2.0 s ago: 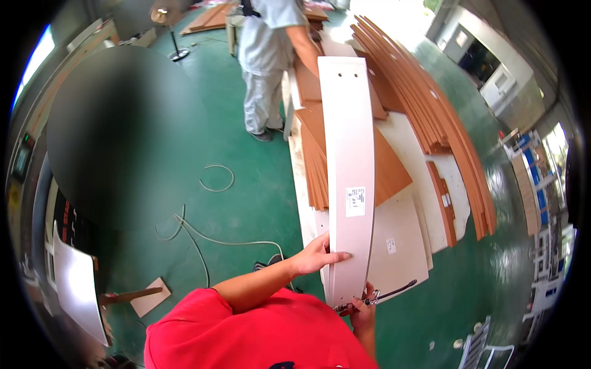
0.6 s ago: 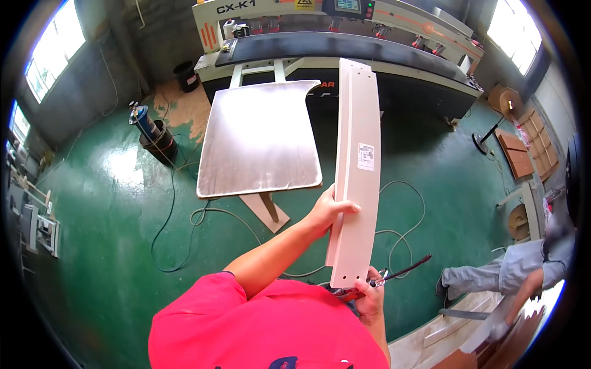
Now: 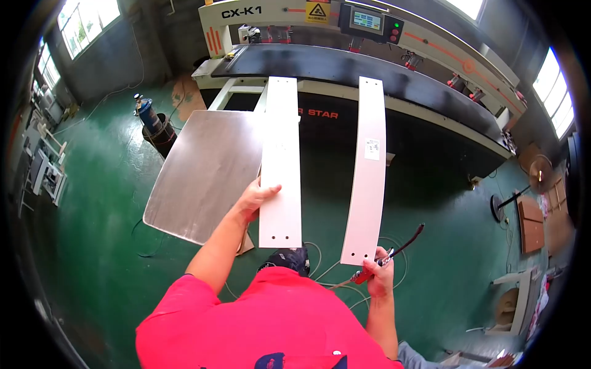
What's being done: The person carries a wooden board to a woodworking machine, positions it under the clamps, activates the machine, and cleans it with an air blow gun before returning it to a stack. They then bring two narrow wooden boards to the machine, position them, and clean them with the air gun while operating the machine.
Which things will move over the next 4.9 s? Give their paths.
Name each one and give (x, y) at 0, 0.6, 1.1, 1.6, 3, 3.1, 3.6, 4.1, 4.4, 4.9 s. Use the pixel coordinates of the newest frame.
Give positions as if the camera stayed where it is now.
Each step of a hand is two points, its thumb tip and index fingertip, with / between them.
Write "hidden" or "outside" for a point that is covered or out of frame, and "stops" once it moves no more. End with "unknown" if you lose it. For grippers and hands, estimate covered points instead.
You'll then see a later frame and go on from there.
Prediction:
narrow pale wooden board with label: (369, 168) (335, 66) (318, 53) (301, 51) (278, 53) (276, 52) stops
narrow pale wooden board with label: (281, 161) (294, 70) (295, 57) (283, 56) (266, 50) (262, 50) stops
air blow gun with orange trigger: (380, 262) (362, 106) (338, 81) (317, 76) (332, 73) (333, 73) (329, 71) stops
left hand: (282, 185)/(282, 177) (293, 90)/(294, 92) (293, 72)/(292, 76) (281, 68)/(276, 73) (280, 61)/(273, 55) (278, 60)/(271, 55) (275, 59)/(268, 53) stops
right hand: (365, 260)/(368, 251) (352, 106)/(352, 105) (332, 80)/(331, 81) (311, 74)/(310, 77) (325, 74)/(325, 76) (326, 74)/(326, 76) (322, 74)/(323, 75) stops

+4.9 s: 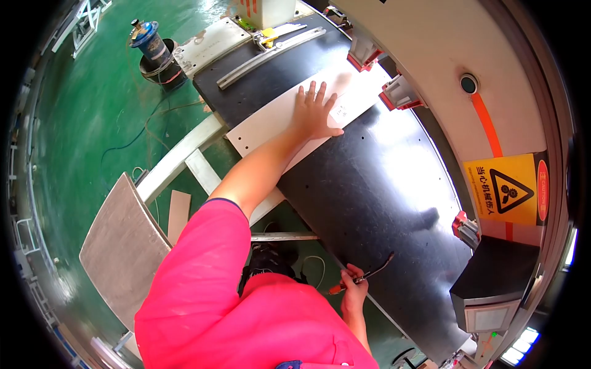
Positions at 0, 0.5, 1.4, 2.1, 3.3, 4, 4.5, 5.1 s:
narrow pale wooden board with label: (336, 120) (336, 120) (323, 128) stops
air blow gun with orange trigger: (356, 280) (359, 283) (432, 340) (437, 336) stops
left hand: (339, 131)/(333, 97) (346, 126)/(336, 95) (367, 270)/(373, 250) (356, 274)/(363, 255) stops
right hand: (344, 273)/(348, 266) (345, 277)/(350, 269) (436, 336)/(431, 338) (440, 333)/(434, 334) (442, 335)/(437, 335) stops

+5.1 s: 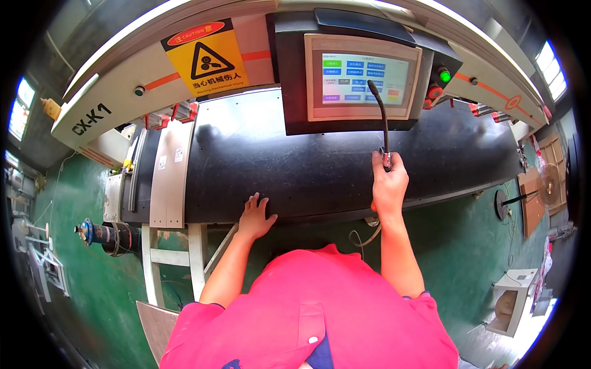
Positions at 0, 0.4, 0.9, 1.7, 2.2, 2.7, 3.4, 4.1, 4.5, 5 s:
air blow gun with orange trigger: (386, 160) (377, 167) (245, 192) (185, 171) (185, 171) (192, 167) (209, 124) (175, 120) stops
left hand: (275, 217)/(265, 199) (268, 211)/(259, 197) (166, 188)/(153, 185) (168, 177)/(154, 172) (169, 177)/(155, 171) (169, 176)/(155, 171) (135, 132)/(130, 131) (139, 126)/(134, 114) (165, 147)/(153, 143) (177, 152)/(163, 146)
right hand: (376, 153)/(380, 163) (362, 161)/(365, 169) (236, 199)/(242, 198) (182, 176)/(181, 166) (181, 176)/(181, 168) (188, 171)/(189, 162) (200, 113)/(201, 115) (173, 104)/(167, 110) stops

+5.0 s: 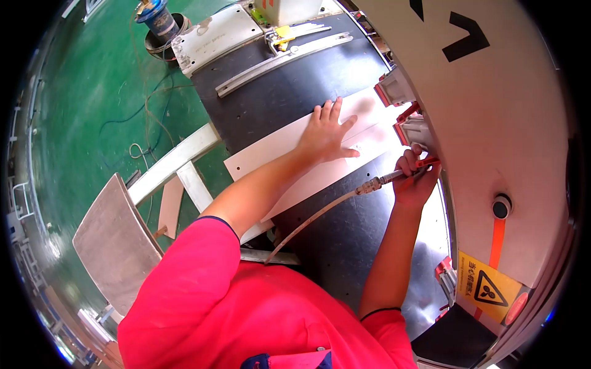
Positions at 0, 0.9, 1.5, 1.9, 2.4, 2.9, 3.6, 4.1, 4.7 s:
air blow gun with orange trigger: (416, 167) (400, 185) (377, 176) (377, 176) (377, 177) (378, 176) (377, 180) (376, 188) (373, 182)
right hand: (439, 153)/(428, 148) (414, 166)/(405, 167) (390, 163)/(383, 157) (388, 163)/(383, 158) (388, 164)/(383, 158) (388, 165)/(383, 160) (388, 169)/(383, 164) (387, 178)/(382, 173) (385, 171)/(379, 165)

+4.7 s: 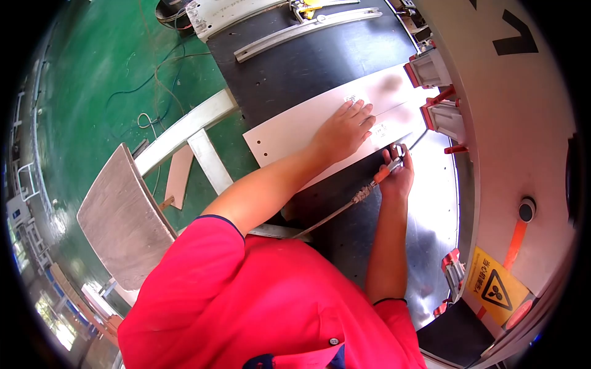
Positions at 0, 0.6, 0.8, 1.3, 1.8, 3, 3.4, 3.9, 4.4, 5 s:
narrow pale wooden board with label: (328, 113) (330, 112) (331, 113) (329, 103) hidden (327, 113) (329, 114) (338, 119) stops
air blow gun with orange trigger: (394, 163) (397, 157) (399, 156) (422, 140) (419, 138) (419, 150) (393, 214) (365, 299) (338, 336) (373, 359)
left hand: (370, 135)/(373, 119) (386, 130)/(384, 101) (387, 127)/(384, 98) (398, 93)/(396, 68) unknown
right hand: (407, 154)/(402, 147) (412, 149)/(407, 141) (416, 148)/(409, 140) (441, 136)/(431, 124) (440, 138)/(436, 126) (435, 147)/(426, 141) (391, 210)/(397, 204) (355, 295)/(365, 283) (333, 346)/(333, 329) (365, 360)/(361, 352)

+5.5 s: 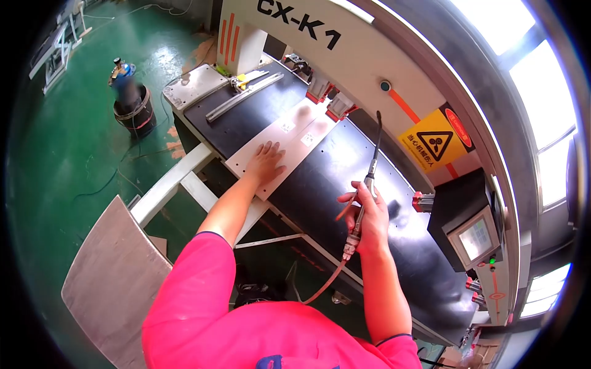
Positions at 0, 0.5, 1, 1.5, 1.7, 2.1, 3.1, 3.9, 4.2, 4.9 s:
air blow gun with orange trigger: (368, 187) (366, 151) (369, 145) (367, 159) (368, 177) (349, 226) (361, 241) (363, 247) (367, 241) (377, 225)
right hand: (364, 184)/(355, 185) (362, 144)/(354, 151) (365, 138)/(357, 147) (362, 151)/(354, 158) (364, 175)/(354, 180) (351, 226)/(339, 225) (362, 240)/(352, 241) (365, 244)/(354, 247) unknown

